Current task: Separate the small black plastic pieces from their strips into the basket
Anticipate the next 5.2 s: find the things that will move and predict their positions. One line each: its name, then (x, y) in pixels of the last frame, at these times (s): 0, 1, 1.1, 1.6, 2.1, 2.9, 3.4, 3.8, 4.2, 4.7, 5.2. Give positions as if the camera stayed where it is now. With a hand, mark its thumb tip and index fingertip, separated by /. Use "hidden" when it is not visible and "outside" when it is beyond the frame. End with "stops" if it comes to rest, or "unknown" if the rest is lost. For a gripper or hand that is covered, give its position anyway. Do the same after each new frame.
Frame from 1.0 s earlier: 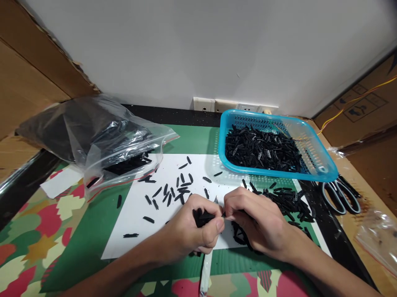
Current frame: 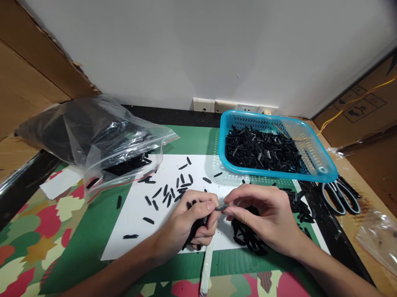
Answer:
handful of black plastic pieces: (197, 225) (211, 240) (214, 245) (198, 215) (195, 228) (193, 228) (195, 227) (196, 209) (196, 208) (193, 226) (197, 225)
small black plastic piece: hidden hidden hidden (227, 204) (221, 209) (220, 202) (220, 204) (220, 210) (220, 213) (219, 206) (221, 204)
left hand: (218, 201)/(208, 226) (245, 261)/(216, 260) (246, 268)/(221, 266) (228, 211)/(207, 226) (217, 201)/(203, 228) (217, 199)/(203, 224) (218, 197)/(203, 224) (224, 204)/(202, 223) (223, 202)/(201, 223) (218, 197)/(200, 220) (218, 197)/(207, 224)
right hand: (226, 212)/(225, 207) (220, 232)/(201, 230) (215, 241)/(202, 241) (235, 203)/(234, 205) (227, 209)/(227, 213) (229, 205)/(225, 198) (226, 210)/(221, 208) (227, 218)/(221, 222) (225, 216)/(221, 221) (232, 209)/(229, 209) (232, 209)/(226, 210)

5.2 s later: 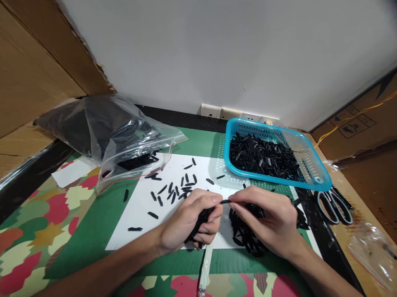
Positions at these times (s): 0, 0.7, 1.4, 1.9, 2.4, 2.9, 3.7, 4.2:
handful of black plastic pieces: (202, 219) (209, 233) (204, 224) (200, 222) (201, 219) (201, 217) (206, 221) (204, 217)
left hand: (222, 195)/(211, 219) (210, 183)/(218, 238) (224, 200)/(212, 222) (223, 196)/(209, 218) (221, 195)/(208, 218) (220, 192)/(208, 216) (209, 179)/(215, 216) (215, 185)/(213, 204)
right hand: (235, 207)/(229, 207) (221, 224)/(211, 223) (229, 205)/(232, 206) (231, 206)/(227, 203) (229, 207)/(227, 207) (237, 206)/(235, 206) (210, 225)/(207, 222) (211, 227)/(208, 221)

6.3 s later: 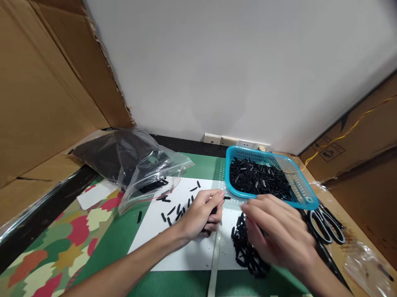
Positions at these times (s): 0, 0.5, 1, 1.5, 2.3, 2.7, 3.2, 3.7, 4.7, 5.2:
handful of black plastic pieces: (213, 212) (208, 217) (214, 231) (214, 231) (218, 238) (214, 236) (210, 222) (209, 221) (210, 223) (212, 233)
small black plastic piece: (227, 198) (227, 212) (228, 215) (247, 204) hidden hidden hidden hidden hidden hidden
left hand: (227, 192)/(217, 211) (229, 206)/(217, 226) (226, 207)/(220, 230) (221, 203)/(224, 231) (227, 208)/(230, 200) (228, 208)/(226, 224) (229, 211)/(224, 224) (228, 209)/(224, 220) (227, 213)/(226, 227) (224, 225)/(230, 227)

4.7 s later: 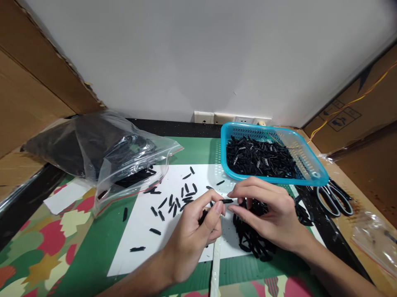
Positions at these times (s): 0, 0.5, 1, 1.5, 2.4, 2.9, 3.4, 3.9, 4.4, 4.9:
handful of black plastic pieces: (203, 217) (208, 225) (204, 219) (206, 226) (208, 228) (209, 230) (208, 230) (206, 226) (212, 235) (211, 226)
left hand: (223, 202)/(223, 218) (220, 215)/(228, 215) (223, 207)/(227, 221) (208, 190)/(226, 209) (218, 195)/(220, 212) (219, 198)/(216, 221) (219, 197)/(212, 227) (210, 190)/(220, 211) (214, 195)/(229, 196) (215, 191)/(225, 197)
right hand: (232, 208)/(230, 203) (233, 208)/(230, 213) (235, 208)/(233, 208) (254, 175)/(247, 161) (232, 209)/(231, 211) (231, 206)/(227, 206) (230, 208)/(226, 209) (259, 175)/(255, 168) (219, 232)/(208, 230) (225, 218)/(221, 225)

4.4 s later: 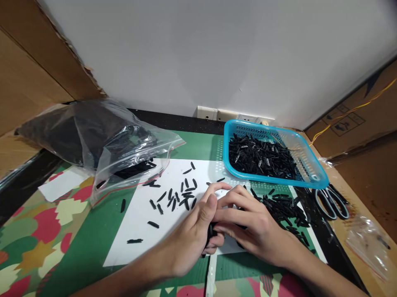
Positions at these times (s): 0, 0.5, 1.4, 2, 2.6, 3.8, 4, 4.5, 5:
handful of black plastic pieces: (210, 231) (209, 222) stops
left hand: (215, 191)/(229, 193) (215, 188)/(224, 194) (222, 191)/(217, 213) (221, 190)/(216, 210) (220, 191)/(216, 208) (221, 191)/(217, 212) (221, 191)/(217, 212) (222, 192)/(217, 212) (221, 192)/(213, 213)
right hand: (218, 228)/(207, 225) (224, 215)/(220, 221) (232, 203)/(230, 204) (232, 201)/(229, 203) (230, 203)/(229, 205) (231, 207)/(226, 208) (232, 207)/(227, 208) (231, 206)/(226, 206) (233, 204)/(225, 204)

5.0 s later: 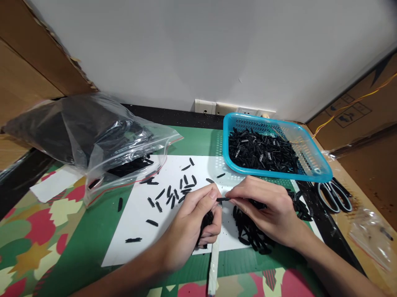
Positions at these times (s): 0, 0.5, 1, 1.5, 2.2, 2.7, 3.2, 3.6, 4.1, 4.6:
handful of black plastic pieces: (207, 220) (205, 218) (209, 221) (202, 211) (199, 208) (199, 210) (199, 213) stops
small black plastic piece: hidden hidden hidden (227, 201) (224, 202) (224, 202) (224, 204) (224, 205) (225, 207) (225, 210)
left hand: (221, 189)/(214, 210) (213, 184)/(218, 205) (217, 185)/(221, 201) (223, 193)/(220, 218) (223, 193)/(211, 217) (222, 192)/(208, 220) (222, 195)/(208, 224) (221, 196)/(206, 224) (222, 198)/(208, 227) (221, 198)/(207, 227)
right hand: (234, 200)/(225, 201) (268, 161)/(267, 159) (221, 221)/(214, 222) (241, 200)/(235, 204) (237, 202)/(228, 203) (234, 201)/(227, 203) (232, 209)/(229, 210) (228, 208)/(229, 207) (230, 214)/(229, 210) (228, 217)/(231, 214)

